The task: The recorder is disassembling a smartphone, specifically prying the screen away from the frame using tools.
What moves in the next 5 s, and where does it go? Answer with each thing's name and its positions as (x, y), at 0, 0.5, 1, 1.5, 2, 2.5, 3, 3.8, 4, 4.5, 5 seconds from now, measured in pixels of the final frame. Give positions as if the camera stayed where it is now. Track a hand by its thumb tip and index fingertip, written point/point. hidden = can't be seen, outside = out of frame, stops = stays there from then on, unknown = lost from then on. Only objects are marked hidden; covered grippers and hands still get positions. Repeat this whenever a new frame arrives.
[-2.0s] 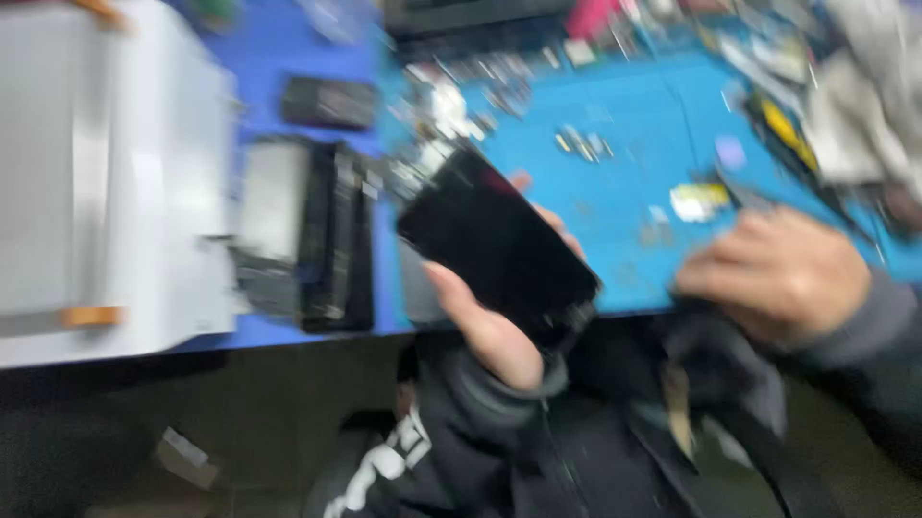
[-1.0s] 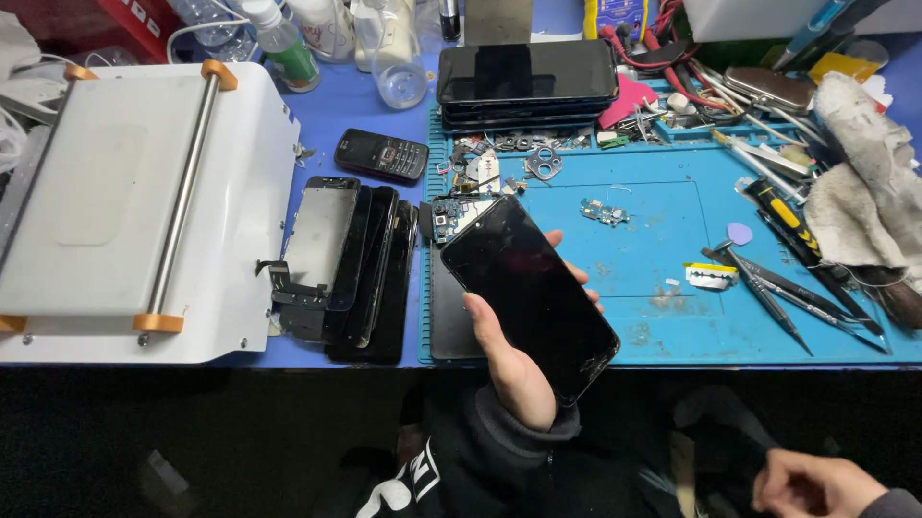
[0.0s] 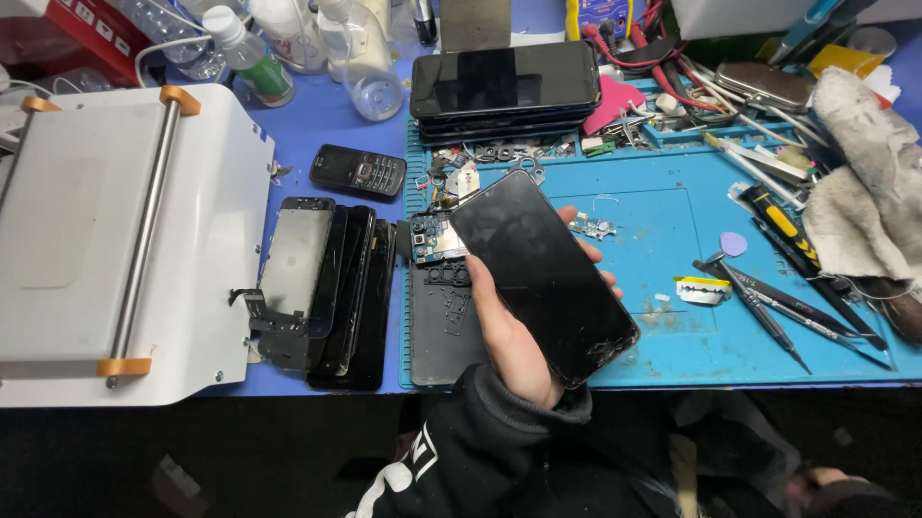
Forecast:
razor blade with yellow tape: (702, 289) (702, 289) (689, 294) (642, 303) (648, 301) (650, 303) (697, 326) (649, 299) (649, 299) (639, 296) (631, 296)
left hand: (464, 254)/(567, 213) (467, 257)/(569, 210) (462, 259)/(568, 223) (455, 261)/(560, 227) (455, 265)/(558, 229) (457, 266)/(563, 232) (456, 265)/(558, 230) (462, 264)/(562, 234) (465, 259)/(564, 230) (470, 264)/(573, 235) (471, 269)/(570, 235)
right hand: (793, 493)/(807, 494) (740, 322)/(737, 286) (727, 297)/(729, 280) (705, 343)/(670, 310) (683, 335)/(669, 305) (688, 330)/(697, 323) (684, 338)/(731, 335) (664, 325)/(654, 304) (665, 325)/(660, 305) (657, 326)/(653, 312) (654, 325)/(650, 312)

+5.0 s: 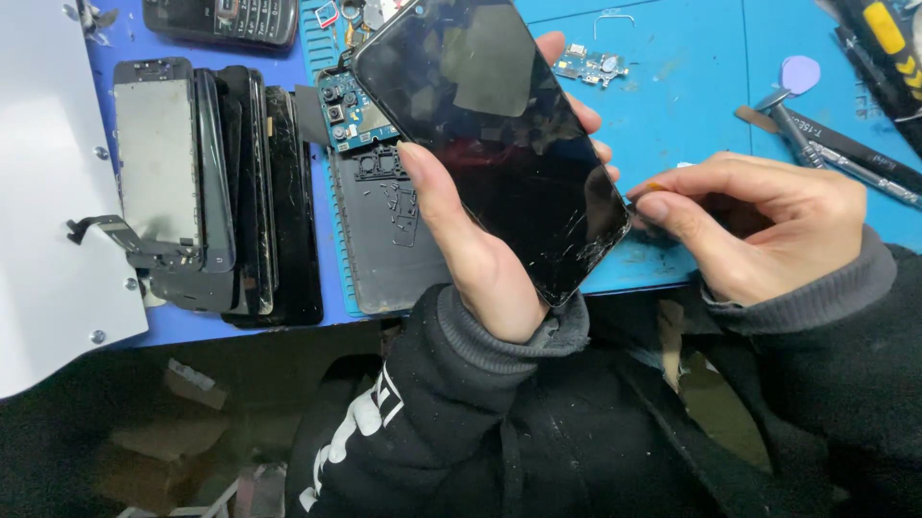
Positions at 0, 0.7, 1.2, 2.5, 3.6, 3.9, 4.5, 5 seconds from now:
black smartphone with cracked screen: (491, 137) (487, 135) (496, 144) (502, 156) (499, 159) (506, 158) (511, 159) (504, 124)
razor blade with yellow tape: (644, 194) (638, 193) (645, 197) (621, 187) (626, 186) (621, 187) (634, 192) (643, 184)
left hand: (385, 160)/(538, 82) (385, 170)/(543, 88) (382, 155)/(550, 70) (391, 167)/(540, 49) (382, 165)/(538, 48) (393, 167)/(542, 49) (384, 145)/(554, 53) (396, 127)/(555, 53)
right hand: (656, 202)/(652, 184) (642, 200)/(645, 182) (650, 209)/(648, 196) (631, 198)/(636, 181) (634, 199)/(637, 183) (631, 199)/(639, 187) (639, 203)/(642, 193) (648, 205)/(644, 164)

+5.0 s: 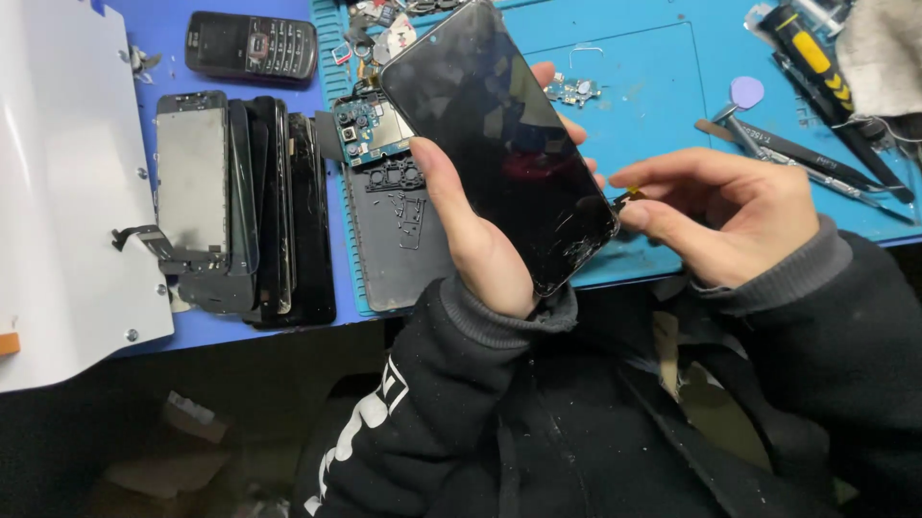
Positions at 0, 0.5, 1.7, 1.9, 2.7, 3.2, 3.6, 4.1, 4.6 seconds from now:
black smartphone with cracked screen: (500, 145) (492, 153) (499, 152) (493, 157) (496, 155) (507, 153) (526, 151) (502, 168) (486, 151)
left hand: (407, 149)/(541, 87) (409, 161)/(533, 107) (413, 175)/(535, 119) (406, 166)/(533, 115) (414, 182)/(530, 120) (425, 169)/(546, 119) (447, 147)/(554, 89) (407, 155)/(532, 92) (390, 142)/(514, 84)
right hand: (632, 216)/(626, 181) (628, 210)/(628, 193) (625, 218)/(631, 207) (630, 211)/(635, 204) (620, 214)/(627, 208) (620, 223)/(623, 214) (612, 217)/(617, 210) (611, 222)/(612, 214) (625, 197)/(626, 194)

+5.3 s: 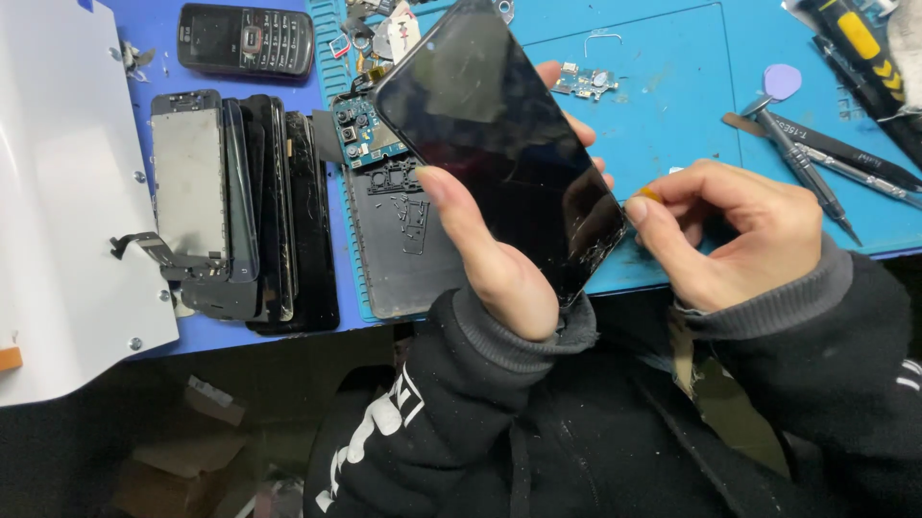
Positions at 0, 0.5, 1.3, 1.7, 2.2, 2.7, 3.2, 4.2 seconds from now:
black smartphone with cracked screen: (503, 147) (503, 153) (511, 157) (540, 168) (508, 157) (509, 149) (507, 153) (523, 159)
razor blade with yellow tape: (641, 197) (648, 196) (647, 185) (652, 156) (660, 185) (649, 199) (651, 195) (645, 158)
left hand: (412, 186)/(543, 112) (400, 164)/(547, 98) (413, 162)/(552, 92) (445, 166)/(576, 100) (398, 161)/(540, 91) (408, 173)/(527, 91) (407, 174)/(540, 99) (426, 169)/(554, 103)
right hand: (637, 207)/(643, 201) (644, 208)/(645, 201) (645, 198)/(645, 197) (644, 168)/(642, 166) (654, 198)/(658, 192) (647, 205)/(656, 198) (646, 211)/(651, 203) (637, 171)/(639, 168)

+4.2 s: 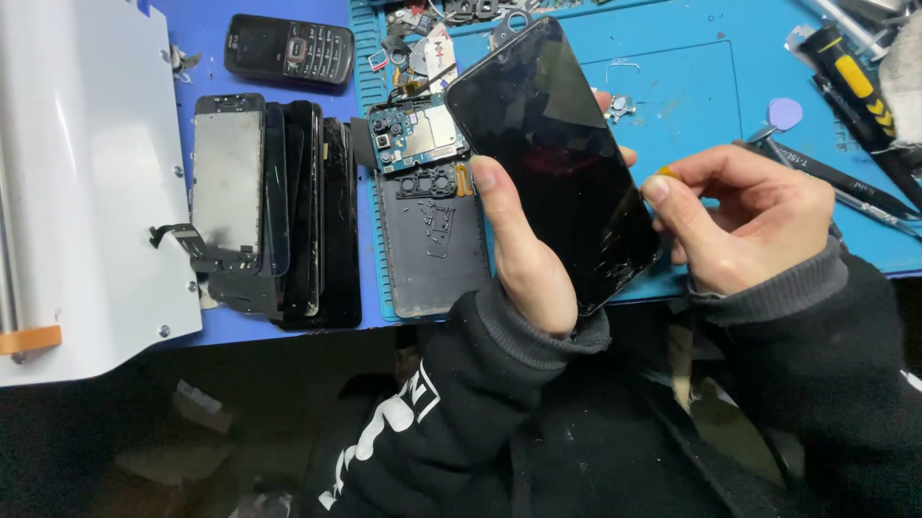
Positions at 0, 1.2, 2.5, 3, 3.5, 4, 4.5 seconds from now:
black smartphone with cracked screen: (555, 167) (607, 186) (612, 194) (621, 197) (599, 192) (616, 194) (618, 188)
razor blade with yellow tape: (661, 176) (684, 67) (682, 62) (694, 56) (698, 41) (702, 34) (711, 29)
left hand: (467, 170)/(584, 119) (523, 159)/(652, 133) (535, 145)/(664, 140) (546, 149)/(672, 139) (502, 144)/(658, 123) (535, 147)/(661, 124) (541, 160)/(666, 141)
right hand: (654, 187)/(655, 185) (675, 78)/(677, 83) (672, 73)/(673, 76) (684, 63)/(688, 72) (692, 48)/(691, 61) (690, 45)/(693, 56) (703, 39)/(704, 47)

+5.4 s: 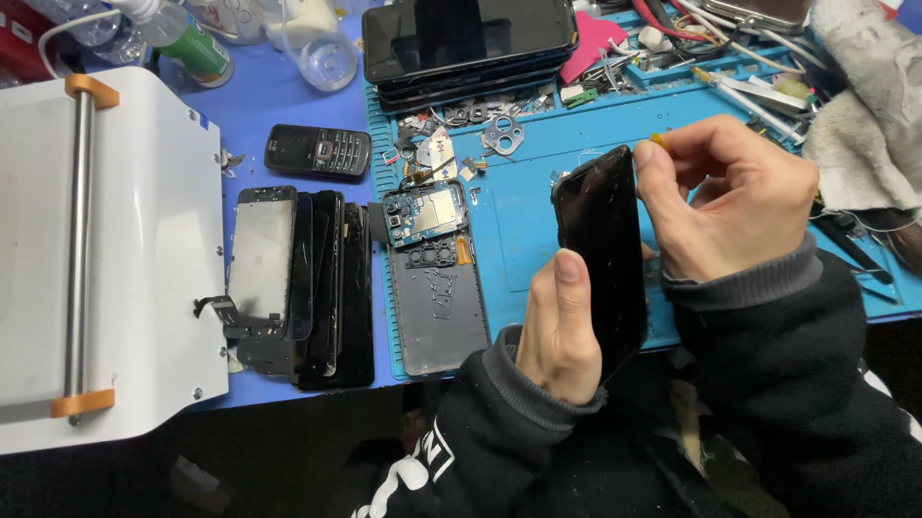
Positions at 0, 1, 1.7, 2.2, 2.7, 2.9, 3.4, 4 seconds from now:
black smartphone with cracked screen: (604, 259) (602, 261) (601, 263) (598, 262) (590, 261) (575, 258) (564, 251) (593, 257)
razor blade with yellow tape: (653, 142) (666, 146) (662, 138) (664, 153) (651, 160) (695, 175) (687, 158) (678, 138)
left hand: (565, 248)/(641, 250) (548, 252)/(646, 263) (541, 240)/(647, 262) (541, 242)/(642, 261) (518, 229)/(633, 241) (500, 222)/(616, 196) (474, 221)/(598, 195) (512, 221)/(630, 224)
right hand: (644, 140)/(658, 149) (652, 164)/(659, 162) (656, 147)/(660, 150) (650, 167)/(654, 169) (649, 174)/(653, 165) (683, 179)/(692, 173) (641, 278)/(662, 270) (670, 144)/(680, 141)

